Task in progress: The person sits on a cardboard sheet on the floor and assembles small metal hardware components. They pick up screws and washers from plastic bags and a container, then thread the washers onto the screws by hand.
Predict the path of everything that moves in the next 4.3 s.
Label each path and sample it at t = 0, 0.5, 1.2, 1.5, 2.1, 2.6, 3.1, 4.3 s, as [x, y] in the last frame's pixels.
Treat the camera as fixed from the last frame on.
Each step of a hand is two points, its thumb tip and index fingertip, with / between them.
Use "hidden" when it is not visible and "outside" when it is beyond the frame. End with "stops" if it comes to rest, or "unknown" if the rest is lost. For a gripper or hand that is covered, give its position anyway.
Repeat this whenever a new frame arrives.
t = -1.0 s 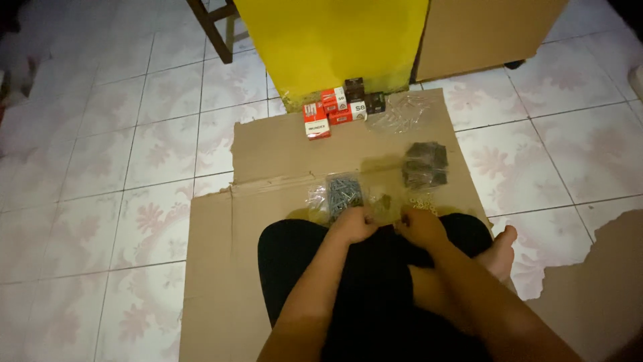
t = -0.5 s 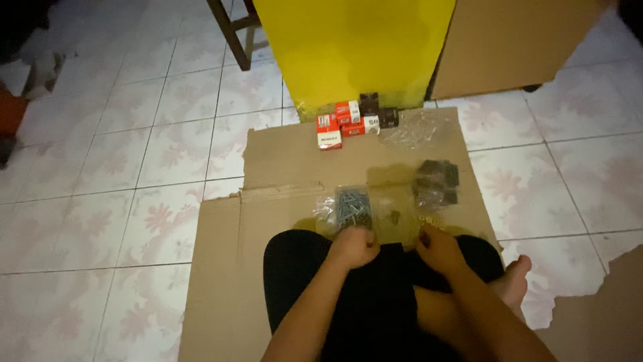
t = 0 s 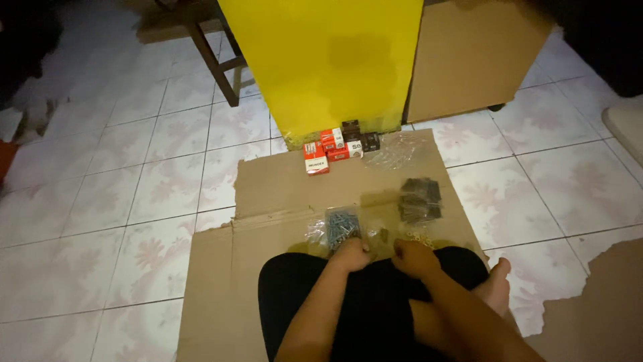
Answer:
left hand: [371, 257]/[369, 256] [371, 266]/[366, 266] [360, 245]/[365, 243] [374, 252]/[370, 250] [373, 250]/[363, 259] [385, 215]/[380, 206] [383, 251]/[355, 198] [367, 206]/[365, 189]
right hand: [393, 257]/[398, 253] [393, 262]/[400, 266] [396, 260]/[399, 258] [396, 265]/[400, 265] [407, 264]/[411, 262] [391, 222]/[394, 209] [414, 257]/[422, 216] [397, 213]/[397, 194]

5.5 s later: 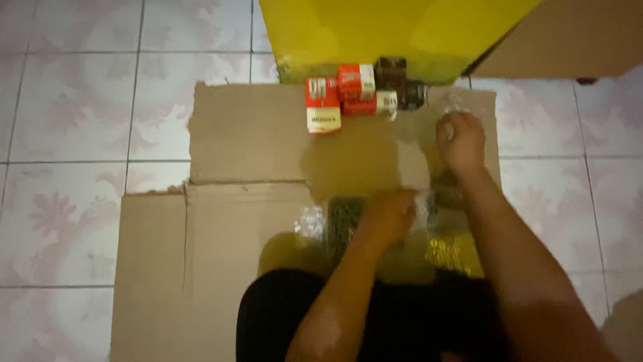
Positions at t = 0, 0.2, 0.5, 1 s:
small clear plastic bag: [430, 196] [435, 204] [455, 215] [451, 205]
left hand: [414, 208]/[414, 202] [420, 207]/[404, 160] [433, 224]/[441, 213] [313, 217]/[304, 215]
right hand: [441, 123]/[442, 121] [446, 186]/[441, 177] [460, 226]/[468, 236] [474, 198]/[465, 191]

